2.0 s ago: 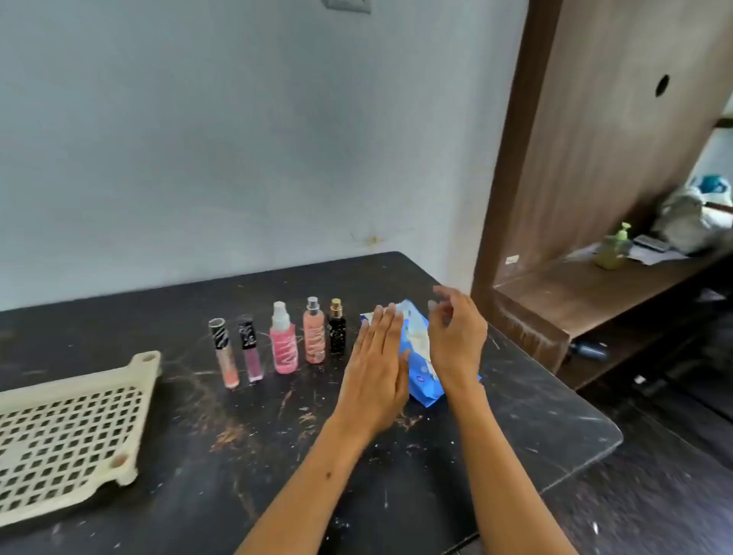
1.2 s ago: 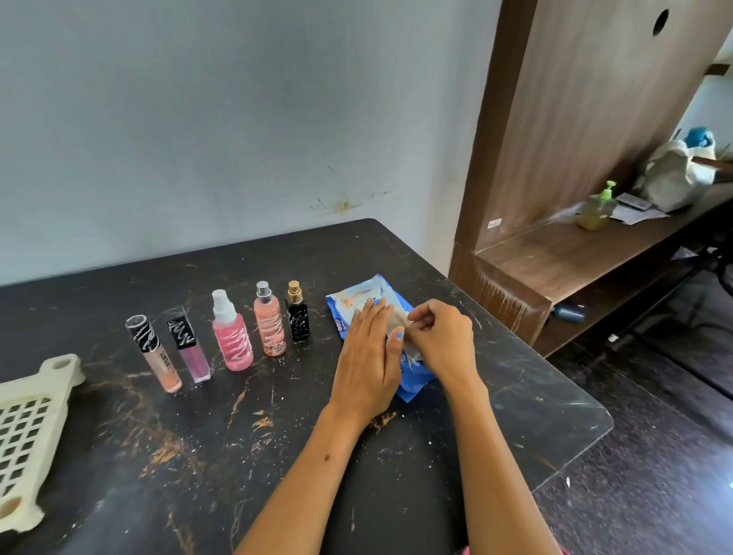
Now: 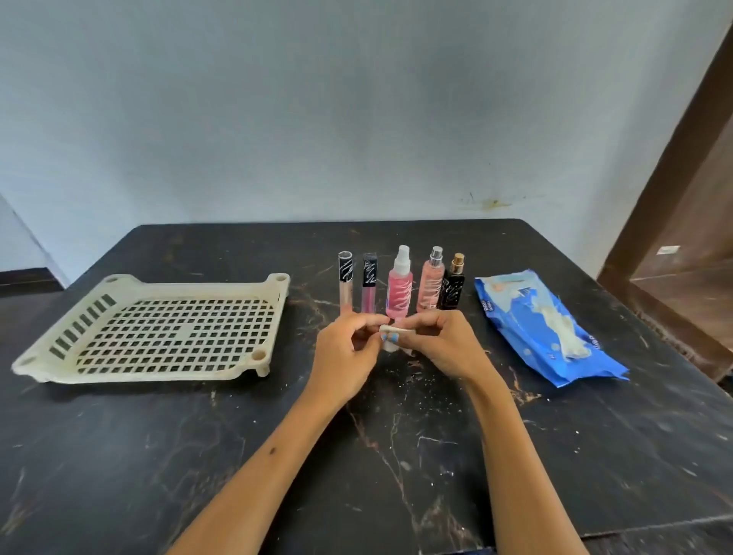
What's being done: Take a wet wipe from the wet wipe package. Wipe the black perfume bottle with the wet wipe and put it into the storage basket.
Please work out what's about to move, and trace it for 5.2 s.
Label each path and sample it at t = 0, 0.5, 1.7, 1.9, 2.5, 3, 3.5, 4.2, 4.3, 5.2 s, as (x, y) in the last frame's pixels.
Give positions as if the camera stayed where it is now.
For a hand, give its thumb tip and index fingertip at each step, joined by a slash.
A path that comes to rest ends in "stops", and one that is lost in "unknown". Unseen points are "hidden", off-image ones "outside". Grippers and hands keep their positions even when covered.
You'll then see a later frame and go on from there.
white wet wipe: (393, 336) (495, 266) (358, 300) (369, 283) (343, 311) (341, 318) (336, 318) (340, 329) (342, 328) (340, 320)
black perfume bottle with gold nozzle: (452, 285) (452, 285) (347, 335) (343, 334) (340, 332) stops
left hand: (384, 336)/(391, 318) (371, 330)/(375, 321) (324, 297)/(367, 320) (325, 303)/(359, 318) (322, 308)/(351, 309) (323, 308)/(347, 304) (323, 307)/(343, 302) (325, 307)/(338, 312) stops
right hand: (388, 339)/(388, 329) (500, 264)/(491, 259) (351, 283)/(345, 297) (370, 287)/(369, 266) (355, 317)/(345, 311) (356, 325)/(342, 316) (349, 329)/(339, 319) (353, 336)/(339, 329) (355, 332)/(343, 328) (351, 329)/(341, 325)

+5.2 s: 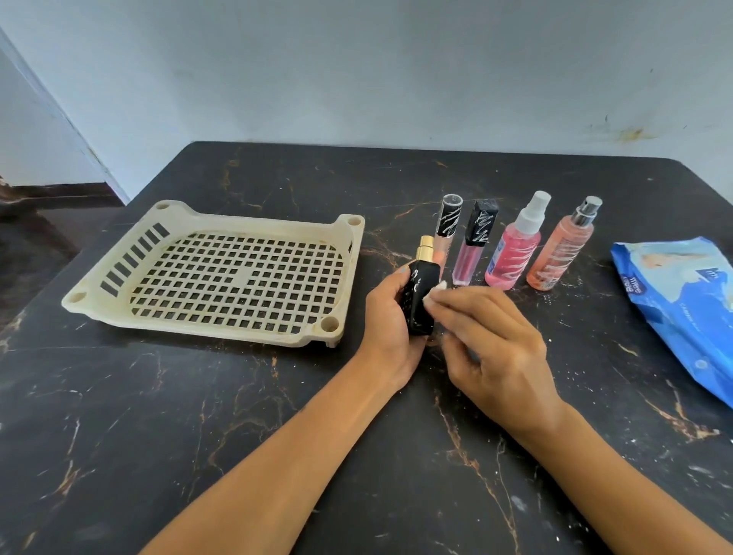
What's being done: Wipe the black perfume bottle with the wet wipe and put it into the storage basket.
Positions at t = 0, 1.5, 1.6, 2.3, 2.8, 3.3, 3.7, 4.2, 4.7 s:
white wet wipe: (436, 291) (451, 278) (446, 290) (444, 273) (445, 270) (444, 279) (437, 299) stops
black perfume bottle with gold nozzle: (420, 292) (434, 299) (433, 300) (429, 300) (431, 297) (429, 300) (432, 303) (427, 309) (430, 313)
left hand: (412, 268)/(436, 273) (428, 272)/(455, 275) (427, 274)/(451, 277) (425, 268)/(459, 267) (424, 270)/(459, 264) (423, 272)/(457, 275) (423, 274)/(449, 280) (422, 283)/(443, 289) (423, 287)/(442, 294)
right hand: (451, 306)/(435, 296) (470, 302)/(451, 282) (466, 307)/(448, 290) (458, 299)/(446, 280) (461, 298)/(445, 277) (462, 299)/(446, 283) (457, 310)/(437, 302) (456, 317)/(437, 306) (456, 322)/(437, 307)

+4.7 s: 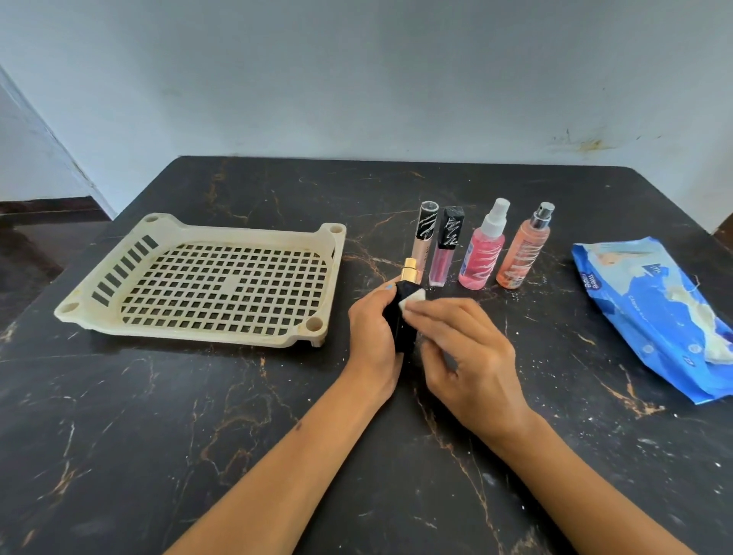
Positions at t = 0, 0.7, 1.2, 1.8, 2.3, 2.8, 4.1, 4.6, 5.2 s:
white wet wipe: (412, 300) (403, 331) (403, 331) (415, 299) (402, 325) (405, 321) (416, 317) (423, 290) (435, 285)
black perfume bottle with gold nozzle: (407, 311) (399, 307) (394, 308) (402, 313) (399, 309) (393, 310) (407, 320) (407, 319) (415, 326)
left hand: (400, 287)/(417, 294) (389, 283)/(416, 290) (386, 287)/(412, 287) (398, 277)/(428, 290) (384, 276)/(442, 296) (376, 280)/(441, 297) (395, 273)/(434, 302) (390, 281)/(437, 297) (423, 291)/(444, 298)
right hand: (429, 318)/(412, 305) (421, 340)/(403, 335) (415, 343)/(406, 342) (430, 318)/(418, 300) (423, 339)/(402, 328) (428, 331)/(406, 324) (436, 333)/(415, 320) (441, 320)/(423, 296) (452, 317)/(432, 289)

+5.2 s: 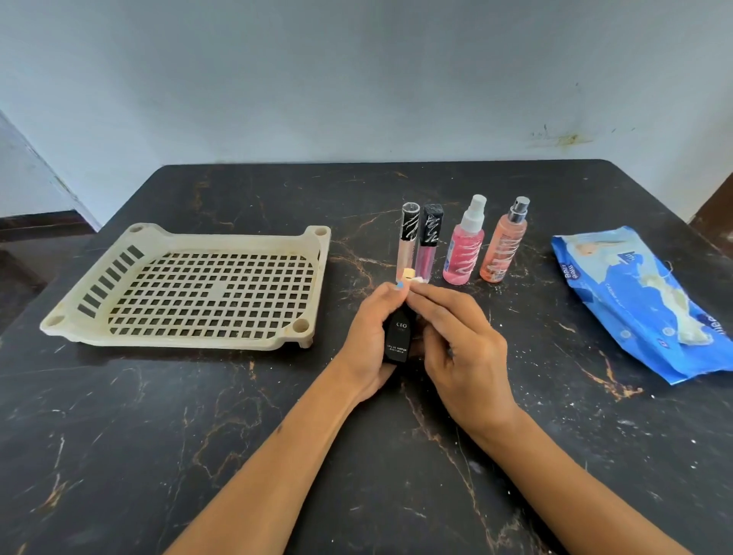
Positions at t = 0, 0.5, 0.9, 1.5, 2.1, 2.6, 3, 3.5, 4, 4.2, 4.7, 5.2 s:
white wet wipe: (417, 281) (417, 287) (412, 283) (409, 287) (392, 295) (379, 325) (399, 314) (397, 314) (398, 313) (419, 296) (418, 292) (437, 286)
black perfume bottle with gold nozzle: (400, 323) (403, 322) (401, 320) (392, 316) (385, 313) (375, 309) (395, 319) (389, 313) (392, 315) (404, 322) (401, 319) (408, 331)
left hand: (406, 288)/(427, 294) (398, 288)/(434, 294) (396, 288)/(420, 295) (399, 280)/(422, 294) (375, 273)/(432, 285) (357, 272)/(412, 287) (383, 282)/(431, 293) (394, 275)/(433, 292) (381, 279)/(427, 296) (401, 285)/(431, 294) (399, 279)/(428, 289) (418, 292)/(448, 299)
right hand: (435, 312)/(414, 286) (438, 309)/(419, 291) (433, 308)/(420, 279) (420, 316)/(405, 292) (416, 325)/(388, 300) (383, 336)/(378, 329) (408, 314)/(399, 300) (408, 313)/(403, 299) (409, 317)/(400, 308) (435, 301)/(424, 281) (433, 302)/(423, 283) (445, 297)/(436, 271)

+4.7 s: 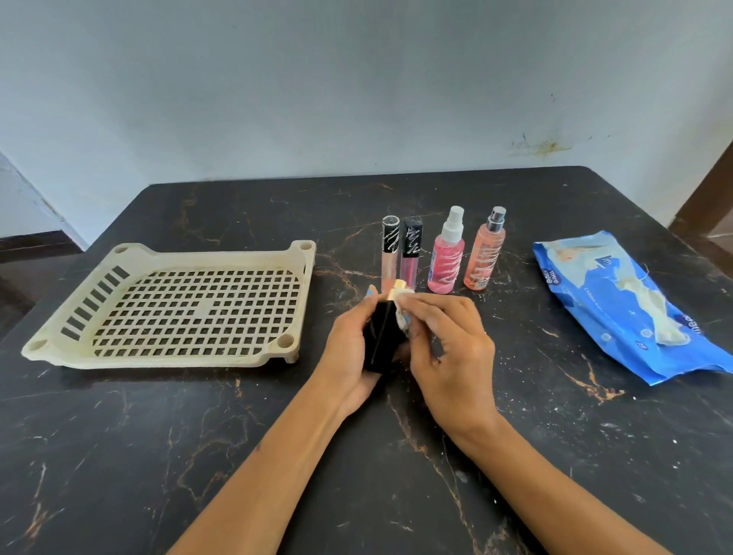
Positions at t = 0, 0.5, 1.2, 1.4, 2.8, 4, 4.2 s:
white wet wipe: (401, 303) (419, 297) (372, 349) (396, 312) (381, 331) (352, 350) (357, 350)
black perfume bottle with gold nozzle: (385, 331) (392, 343) (370, 325) (378, 328) (369, 331) (319, 289) (277, 259)
left hand: (382, 291)/(411, 300) (400, 303)/(430, 309) (362, 287)/(402, 287) (379, 287)/(413, 297) (377, 296)/(421, 309) (325, 249)/(341, 248) (284, 229)/(286, 210)
right hand: (416, 312)/(405, 294) (427, 307)/(417, 282) (384, 354)/(373, 349) (403, 321)/(395, 304) (391, 340)/(380, 328) (363, 364)/(350, 357) (368, 363)/(357, 355)

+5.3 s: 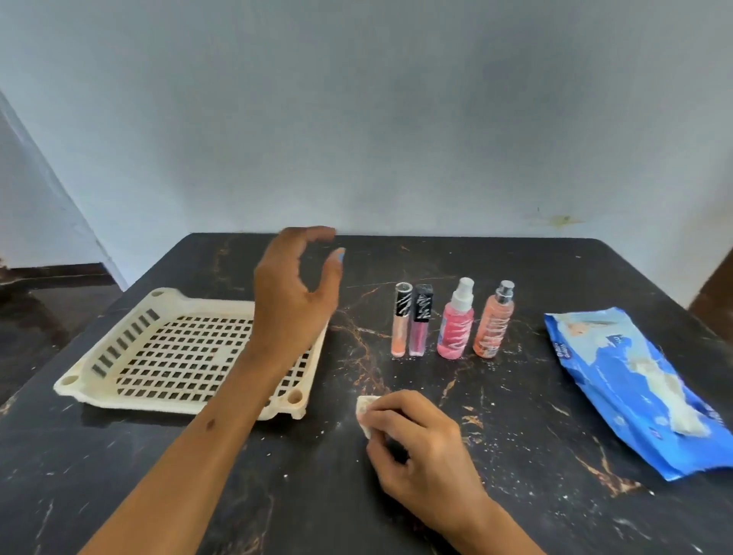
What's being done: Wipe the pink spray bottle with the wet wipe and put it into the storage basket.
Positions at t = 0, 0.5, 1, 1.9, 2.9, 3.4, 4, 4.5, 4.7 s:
white wet wipe: (366, 411) (373, 415) (381, 418) (366, 445) (387, 371) (386, 362) (381, 380) (379, 382) (375, 398)
peach-pink spray bottle with silver top: (494, 323) (497, 325) (409, 321) (380, 383) (375, 383) (375, 378) stops
left hand: (341, 248)/(336, 230) (515, 281)/(519, 267) (400, 260)/(413, 247) (376, 350)/(399, 345) (368, 349)/(396, 351) (367, 347)/(394, 347) (365, 346)/(391, 352) stops
right hand: (373, 422)/(362, 416) (384, 416)/(377, 420) (378, 414)/(360, 391) (373, 443)/(356, 438) (397, 378)/(386, 365) (394, 376)/(387, 361) (391, 392)/(378, 381) (389, 395)/(380, 380) (390, 402)/(378, 397)

